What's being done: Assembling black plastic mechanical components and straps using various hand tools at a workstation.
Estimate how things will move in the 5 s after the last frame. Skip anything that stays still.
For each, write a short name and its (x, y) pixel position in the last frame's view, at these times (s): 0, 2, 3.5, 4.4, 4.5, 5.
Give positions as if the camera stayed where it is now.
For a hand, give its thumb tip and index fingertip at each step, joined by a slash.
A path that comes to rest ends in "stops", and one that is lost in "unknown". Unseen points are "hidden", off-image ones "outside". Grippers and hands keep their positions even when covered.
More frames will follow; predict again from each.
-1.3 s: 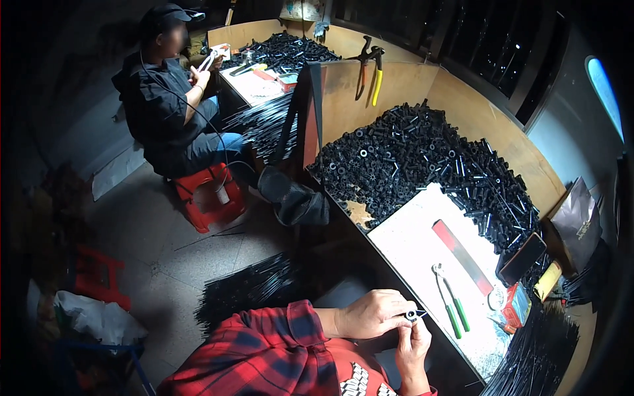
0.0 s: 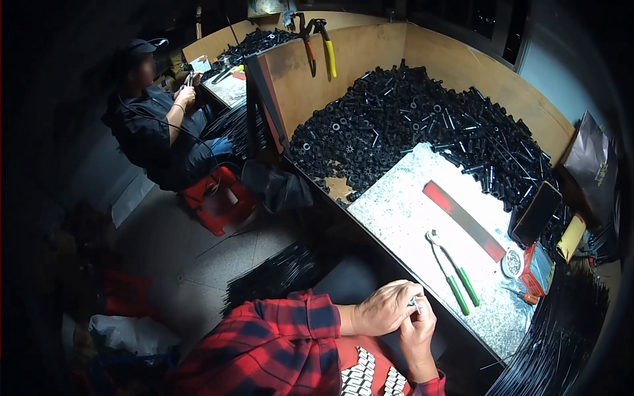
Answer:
black hub assembly with wire: (413, 302) (397, 293) (389, 297) stops
left hand: (415, 308)/(419, 292) (410, 298)/(408, 289) (402, 304)/(392, 295) stops

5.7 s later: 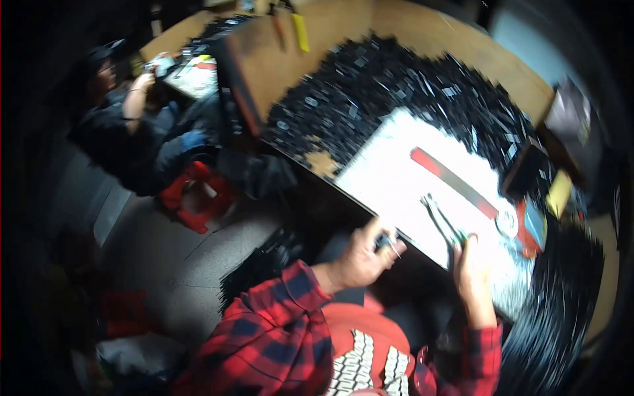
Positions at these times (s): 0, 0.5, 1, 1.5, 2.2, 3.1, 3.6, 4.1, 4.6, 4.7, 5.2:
green-handled pincers: (445, 226) (448, 258) (448, 260) (432, 276) (448, 269) (430, 283) (416, 315) (415, 310) (417, 306) (422, 295) (418, 291)
black hub assembly with wire: (382, 241) (384, 243) (392, 248) (386, 250) (393, 255) (386, 252) (393, 266) (394, 258) stops
left hand: (398, 244)/(391, 242) (399, 282)/(395, 226) (419, 277)/(407, 230) (414, 279)/(401, 243) (408, 266)/(399, 249) (407, 288)/(388, 246) (398, 313)/(406, 275) (396, 303)/(408, 270) (402, 302)/(411, 269) (408, 299)/(414, 263) (406, 298)/(416, 258)
right hand: (460, 248)/(469, 241) (459, 276)/(478, 278) (466, 265)/(478, 254) (453, 287)/(467, 294) (463, 278)/(482, 263) (448, 301)/(466, 300) (417, 352)/(417, 338) (418, 340)/(417, 337) (419, 342)/(418, 337) (430, 324)/(445, 297) (438, 320)/(433, 290)

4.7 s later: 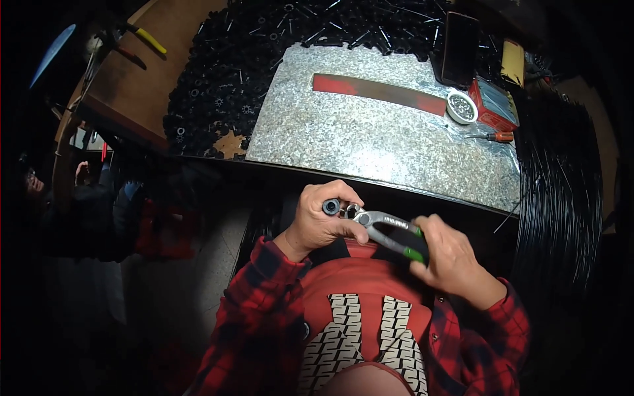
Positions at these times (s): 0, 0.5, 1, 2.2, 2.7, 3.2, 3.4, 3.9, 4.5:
green-handled pincers: (391, 233) (386, 230) (384, 228) (435, 89) (446, 76) (415, 142) (401, 152) (390, 153) (393, 163)
black hub assembly with wire: (331, 207) (333, 209) (331, 206) (328, 222) (329, 220) (339, 220) (342, 223) (336, 221) (329, 213)
left hand: (364, 255)/(359, 206) (359, 256)/(360, 198) (365, 243)/(355, 193) (372, 246)/(340, 189) (373, 242)/(343, 188) (382, 243)/(356, 181) (384, 244)/(364, 182) (380, 241)/(359, 184) (374, 234)/(340, 174)
right hand: (415, 260)/(418, 226) (423, 251)/(402, 222) (398, 248)/(403, 235) (464, 106)/(465, 106) (467, 100)/(467, 96) (387, 178)/(383, 183) (372, 189)/(371, 197) (361, 193)/(364, 198) (352, 210)/(351, 208)

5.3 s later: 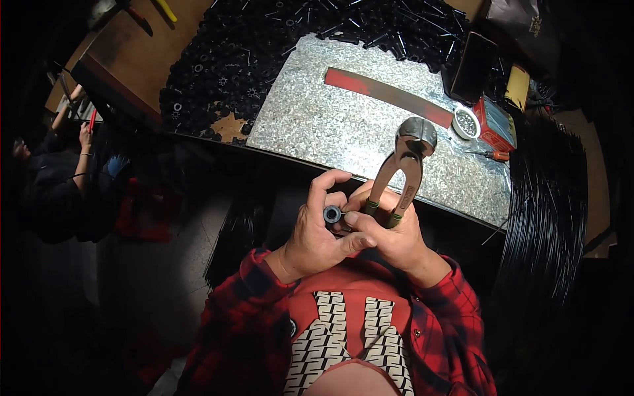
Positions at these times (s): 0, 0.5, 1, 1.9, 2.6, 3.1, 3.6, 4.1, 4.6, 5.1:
green-handled pincers: (399, 178) (362, 179) (370, 225) (378, 222) (378, 227) (376, 219) (414, 145) (421, 157) stops
black hub assembly with wire: (332, 214) (318, 215) (304, 206) (318, 206) (314, 206) (284, 193) (44, 287) hidden hidden hidden
left hand: (376, 244)/(347, 174) (361, 248)/(336, 175) (349, 237)/(318, 167) (368, 230)/(331, 171) (364, 227)/(338, 176) (300, 194)/(287, 149) (58, 323)/(43, 255) (233, 202)/(222, 184) (255, 196)/(245, 175) (260, 199)/(251, 176)
right hand: (351, 221)/(351, 213) (340, 229)/(341, 211) (407, 239)/(392, 199) (414, 230)/(402, 197) (421, 240)/(400, 209) (406, 247)/(398, 202) (427, 177)/(433, 145) (500, 191)/(516, 177) (525, 206)/(546, 204) (535, 209)/(540, 212)

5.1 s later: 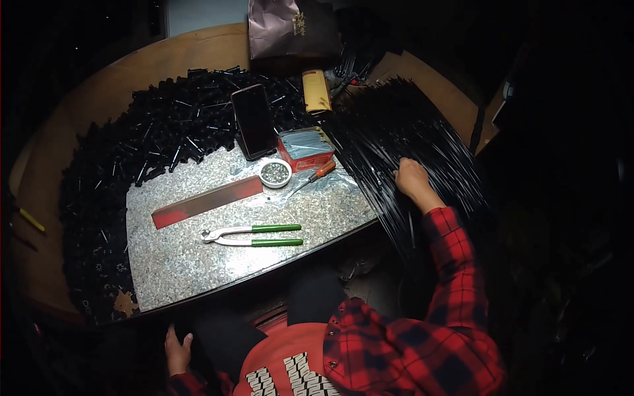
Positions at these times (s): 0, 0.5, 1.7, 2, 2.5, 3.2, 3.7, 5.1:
bunch of thin black ribs: hidden hidden (441, 93) (425, 77) (317, 84) (192, 198) (186, 205) (168, 243)
left hand: (189, 336)/(171, 323) (192, 335)/(173, 321) (196, 331)/(177, 316) (198, 333)/(179, 316) (185, 305)/(174, 283) (135, 267)/(164, 230) (68, 297)/(91, 288) unknown
right hand: (398, 170)/(405, 168) (415, 147)/(425, 150) (442, 101)/(447, 111) (426, 84)/(431, 96) (345, 88)/(354, 112) (224, 182)/(254, 206) (234, 207)/(252, 213) (220, 247)/(248, 250)

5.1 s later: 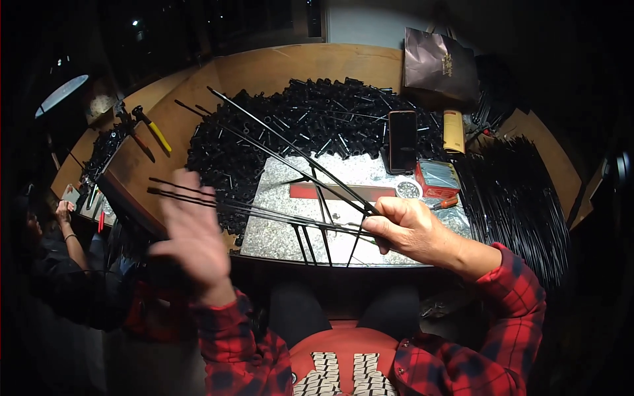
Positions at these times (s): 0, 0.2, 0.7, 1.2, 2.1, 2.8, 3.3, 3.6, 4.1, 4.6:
green-handled pincers: (375, 235) (375, 235) (375, 235) (375, 235) (375, 235) (364, 233) (411, 230) stops
bunch of thin black ribs: (322, 206) (312, 209) (320, 235) (271, 220) (317, 219) (300, 218) (330, 162) (336, 185) (316, 242) (340, 232)
left hand: (157, 248)/(173, 179) (326, 259)/(253, 180) (344, 240)/(302, 189) (283, 204)/(285, 196) (334, 213)/(333, 204) (321, 209)/(325, 201) (354, 165)/(362, 157) (353, 216)/(361, 204) (329, 281)/(345, 238) (348, 278)/(353, 243)
right hand: (364, 224)/(382, 236) (350, 237)/(369, 238) (335, 264)/(342, 242) (452, 217)/(454, 217) (493, 166)/(496, 170) (382, 251)/(384, 230) (357, 256)/(346, 247) (341, 274)/(334, 277) (340, 291)/(338, 292) (347, 296)/(349, 285)

